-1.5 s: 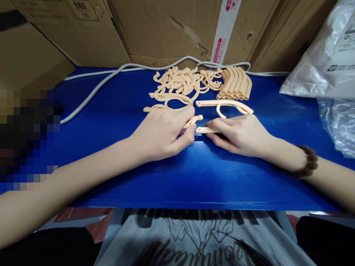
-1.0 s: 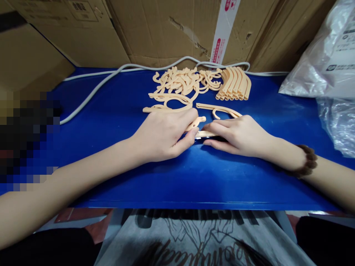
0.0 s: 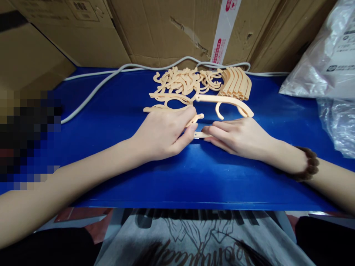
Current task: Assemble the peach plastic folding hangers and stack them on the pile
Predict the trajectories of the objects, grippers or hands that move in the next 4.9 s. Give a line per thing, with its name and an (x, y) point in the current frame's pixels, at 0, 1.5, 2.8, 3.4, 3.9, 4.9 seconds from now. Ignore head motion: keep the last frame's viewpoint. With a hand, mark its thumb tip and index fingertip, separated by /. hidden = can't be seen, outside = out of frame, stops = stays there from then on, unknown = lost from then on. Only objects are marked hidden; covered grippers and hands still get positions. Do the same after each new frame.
small peach plastic hanger clip: (192, 121) (187, 122) (189, 126) stops
left hand: (194, 123)/(188, 128) (197, 123)/(183, 127) (195, 132)/(182, 134) (197, 134)/(185, 132) (196, 134)/(182, 133) (199, 136)/(179, 136)
right hand: (208, 138)/(207, 134) (208, 132)/(206, 125) (208, 133)/(206, 128) stops

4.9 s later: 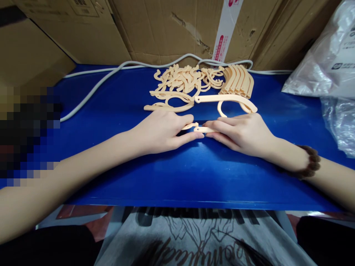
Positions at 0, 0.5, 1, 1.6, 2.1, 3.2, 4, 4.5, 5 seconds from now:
small peach plastic hanger clip: (189, 126) (191, 126) (189, 126) (190, 127) (194, 128) (193, 131) stops
right hand: (209, 134)/(206, 126) (210, 132)/(207, 127) (209, 132)/(207, 127) (209, 134)/(205, 126) (209, 134)/(206, 126) (210, 134)/(203, 129) (210, 135)/(203, 131) (208, 133)/(204, 132) (210, 133)/(206, 134)

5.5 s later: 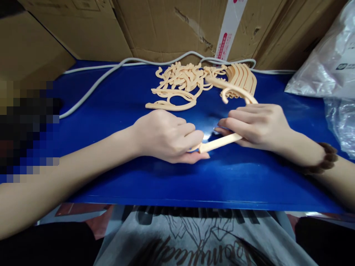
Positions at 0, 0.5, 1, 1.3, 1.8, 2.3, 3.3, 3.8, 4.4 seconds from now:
peach plastic folding hanger: (236, 112) (237, 113) (236, 111) (235, 111) (231, 116) (226, 121) (223, 129) (215, 132) (205, 139)
small peach plastic hanger clip: (194, 148) hidden hidden hidden hidden hidden hidden hidden (209, 120)
left hand: (207, 155)/(183, 143) (201, 164)/(183, 150) (194, 118)/(200, 118) (192, 116)/(204, 109) (205, 134)/(200, 120) (200, 126)/(199, 127) (203, 128)/(205, 128) (197, 120)/(199, 124) (198, 122)/(196, 122)
right hand: (219, 134)/(223, 128) (233, 100)/(226, 88) (237, 96)/(228, 92) (242, 100)/(228, 95) (239, 101)/(229, 97) (228, 114)/(219, 111) (223, 123)/(212, 119) (222, 126)/(213, 122) (218, 139)/(219, 140)

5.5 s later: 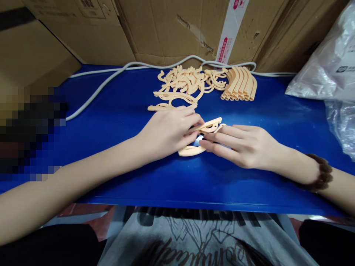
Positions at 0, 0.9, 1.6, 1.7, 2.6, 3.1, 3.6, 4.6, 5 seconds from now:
peach plastic folding hanger: (197, 138) (201, 132) (205, 130) (205, 130) (207, 128) (208, 129) (207, 129) (217, 138) (217, 138)
small peach plastic hanger clip: (210, 128) (213, 125) (219, 122) stops
small peach plastic hanger clip: hidden hidden hidden hidden hidden hidden hidden (226, 112) (235, 158)
left hand: (198, 130)/(199, 127) (202, 129)/(206, 124) (202, 130)/(202, 123) (202, 130)/(202, 122) (183, 86)/(162, 73) (184, 87)/(166, 61) (175, 84)/(163, 55) (222, 122)/(222, 130) (232, 175)/(204, 174)
right hand: (218, 146)/(204, 144) (212, 141)/(208, 138) (212, 146)/(204, 143) (212, 146)/(204, 144) (211, 146)/(205, 142) (211, 148)/(204, 142) (211, 148)/(205, 143) (239, 124)/(225, 91) (232, 148)/(212, 136)

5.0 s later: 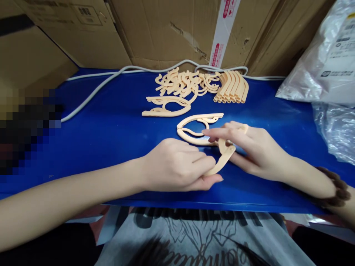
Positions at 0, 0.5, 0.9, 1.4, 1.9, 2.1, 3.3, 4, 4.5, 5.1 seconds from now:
small peach plastic hanger clip: (223, 157) (255, 130) (243, 114) (239, 122) (236, 117) (236, 119) (236, 130) (237, 130) (236, 131) (236, 133)
left hand: (220, 173)/(194, 173) (207, 146)/(207, 136) (205, 150)/(210, 139) (205, 144)/(204, 142) (206, 140)/(204, 141) (205, 139)/(202, 140) stops
right hand: (222, 147)/(201, 135) (252, 124)/(237, 125) (229, 117)/(227, 85) (226, 125)/(219, 115) (235, 116)/(218, 111) (232, 117)/(221, 108) (219, 132)/(227, 131) (219, 132)/(238, 138) (222, 129)/(237, 141) (222, 133)/(237, 143)

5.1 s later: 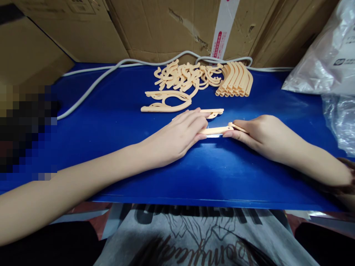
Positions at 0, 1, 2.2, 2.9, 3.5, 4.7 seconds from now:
left hand: (205, 134)/(205, 135) (205, 133)/(205, 134) (206, 128)/(203, 131) stops
right hand: (225, 128)/(240, 139) (225, 132)/(240, 144) (227, 127)/(225, 132) (225, 129)/(227, 137) (224, 130)/(231, 138) (222, 130)/(239, 139)

